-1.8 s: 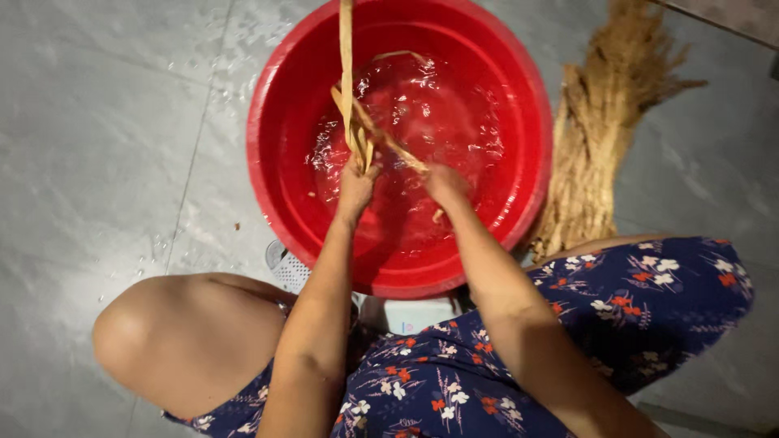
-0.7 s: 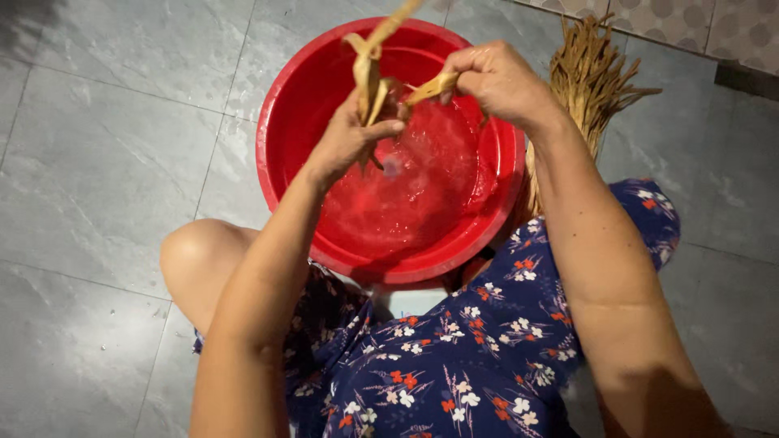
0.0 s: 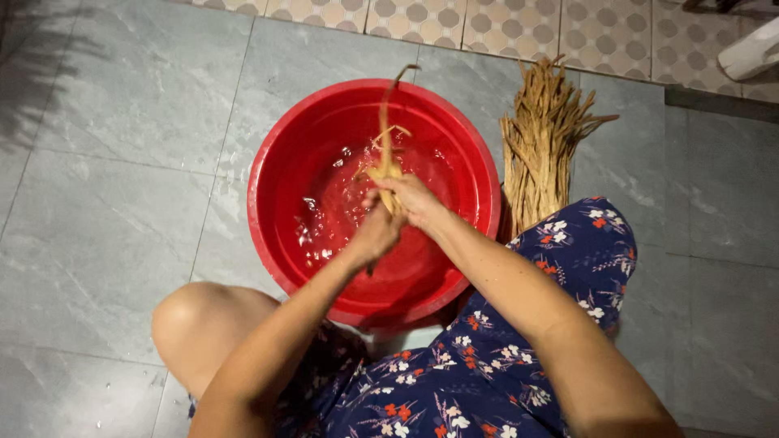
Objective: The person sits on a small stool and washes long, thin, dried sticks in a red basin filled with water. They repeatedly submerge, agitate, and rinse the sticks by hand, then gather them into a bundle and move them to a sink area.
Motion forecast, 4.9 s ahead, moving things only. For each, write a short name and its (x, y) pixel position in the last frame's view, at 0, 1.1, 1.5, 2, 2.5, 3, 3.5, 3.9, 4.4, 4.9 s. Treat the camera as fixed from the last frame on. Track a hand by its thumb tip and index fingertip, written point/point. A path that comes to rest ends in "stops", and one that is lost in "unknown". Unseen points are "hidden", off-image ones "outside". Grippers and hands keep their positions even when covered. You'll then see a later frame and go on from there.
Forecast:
small handful of dried sticks: (387, 173) (326, 199) (395, 213) (363, 216) (363, 217) (363, 215) (397, 233) (357, 199) (360, 202) (381, 208)
left hand: (406, 207)/(403, 207) (328, 222)/(333, 238) (398, 264)/(386, 277) (336, 248)/(336, 259) (379, 260)/(375, 273) (349, 243)/(348, 249) (399, 269)/(391, 282) (341, 248)/(334, 230) (350, 239)/(349, 244) (423, 250)/(412, 248)
right hand: (379, 175)/(372, 177) (405, 159)/(390, 179) (382, 189)/(377, 189) (464, 165)/(452, 172) (356, 214)/(350, 213) (433, 171)/(420, 185) (382, 197)/(380, 198) (440, 184)/(439, 187) (368, 239)/(374, 226) (383, 225)/(381, 231)

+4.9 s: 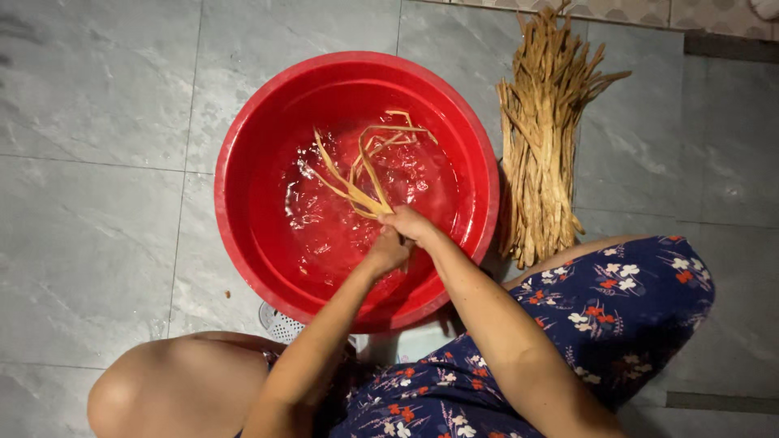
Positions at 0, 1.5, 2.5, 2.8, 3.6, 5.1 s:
small handful of dried sticks: (368, 195) (595, 146) hidden hidden hidden hidden
red plastic basin: (357, 191) (357, 191) (341, 186) (342, 184) (311, 158) (266, 116)
left hand: (416, 238)/(405, 234) (399, 99)/(394, 72) (451, 300)/(456, 243) (450, 301)/(458, 242) (390, 279)/(413, 225) (360, 247)/(366, 186)
right hand: (371, 214)/(370, 219) (575, 87)/(573, 94) (536, 191)/(580, 169) (488, 187)/(508, 173) (428, 172)/(445, 166) (552, 184)/(591, 162)

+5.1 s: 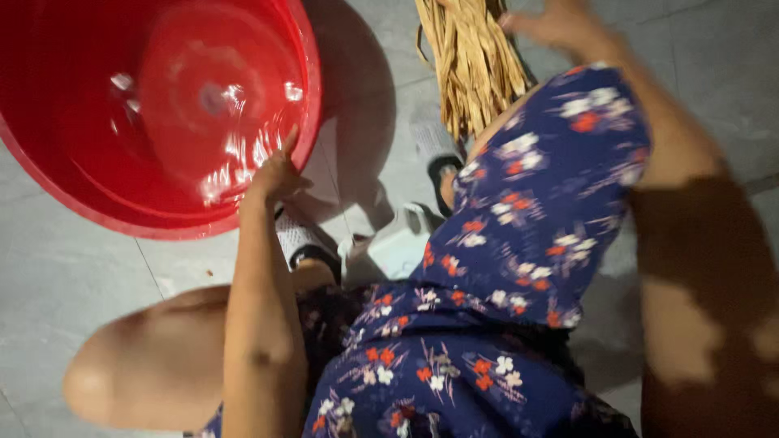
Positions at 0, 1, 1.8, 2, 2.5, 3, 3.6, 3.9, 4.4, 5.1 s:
large bundle of dried sticks: (469, 55) (448, 46) (450, 55) (451, 53) (456, 32) (459, 29) (422, 32) (423, 29) (425, 16) (423, 24)
left hand: (309, 186)/(289, 118) (420, 82)/(416, 78) (413, 72)/(419, 73) (416, 74)/(428, 78) (417, 39)/(431, 40) (472, 41)/(476, 32) (414, 47)/(402, 24) (407, 41)/(396, 21) (437, 18)/(428, 26) (439, 40)/(449, 33)
right hand: (485, 30)/outside (459, 108)/(500, 71) (467, 108)/(496, 78) (468, 105)/(500, 71) (456, 91)/(493, 52) (500, 51)/(503, 58) (459, 54)/(455, 52) (487, 68)/(490, 64) (444, 33)/(443, 24) (446, 57)/(440, 49)

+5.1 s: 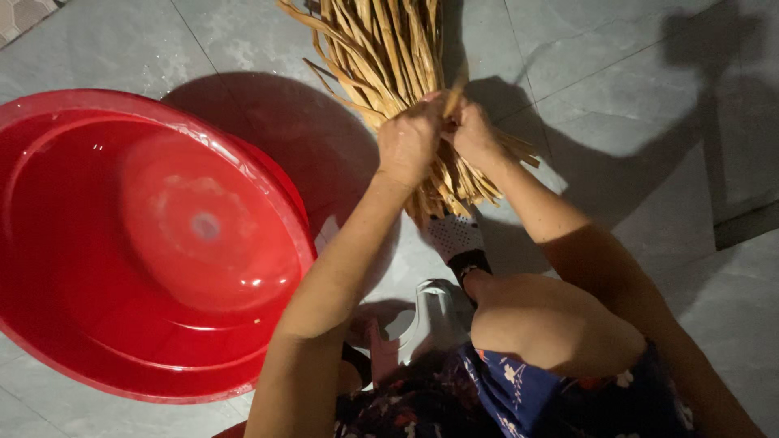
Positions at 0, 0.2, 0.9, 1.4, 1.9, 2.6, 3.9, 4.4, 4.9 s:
large bundle of dried sticks: (404, 91) (408, 85) (428, 44) (108, 336) outside (186, 431) (252, 302) (245, 296) (260, 312)
left hand: (426, 112)/(436, 100) (446, 114)/(461, 84) (482, 112)/(398, 63) unknown
right hand: (438, 122)/(429, 113) (443, 109)/(434, 110) (441, 47)/(434, 47) unknown

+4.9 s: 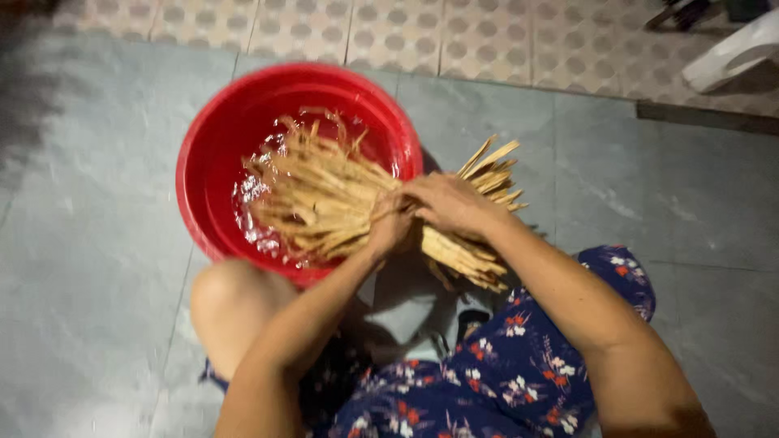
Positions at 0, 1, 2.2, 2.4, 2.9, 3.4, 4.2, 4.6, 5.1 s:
right hand: (419, 213)/(407, 194) (422, 203)/(413, 192) (420, 199)/(425, 197) (430, 194)/(435, 188) (417, 211)/(420, 211) (430, 197)/(438, 189) (422, 212)/(433, 205) (425, 210)/(430, 193) (430, 210)/(435, 188)

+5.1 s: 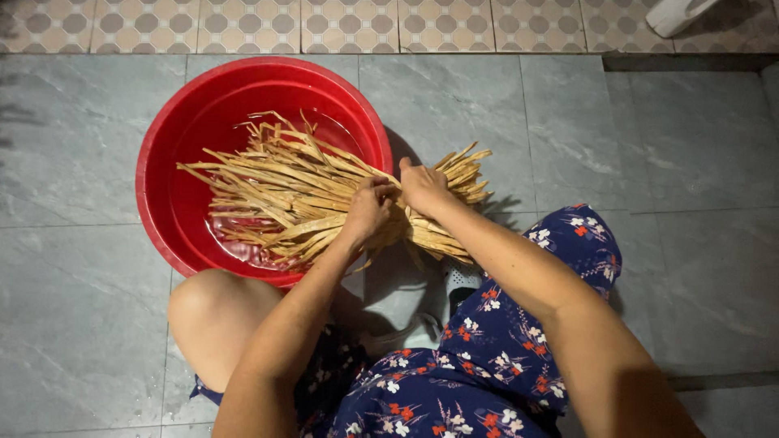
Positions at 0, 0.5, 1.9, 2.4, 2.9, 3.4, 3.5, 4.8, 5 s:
large bundle of dried sticks: (351, 201) (347, 201) (367, 202) (356, 146) (338, 170) (341, 172) (341, 173) (361, 176) (359, 179)
left hand: (389, 199)/(395, 189) (389, 196)/(394, 187) (412, 191)/(390, 130) (348, 186)/(290, 54) (368, 176)/(331, 109) (368, 155)/(341, 110) (362, 155)/(340, 116) (390, 218)/(325, 80) (391, 211)/(334, 89)
right hand: (407, 192)/(409, 169) (402, 186)/(405, 167) (403, 243)/(411, 255) (441, 163)/(430, 108) (385, 221)/(389, 101) (365, 198)/(368, 130) (366, 190)/(366, 134) (406, 190)/(385, 104) (408, 221)/(383, 92)

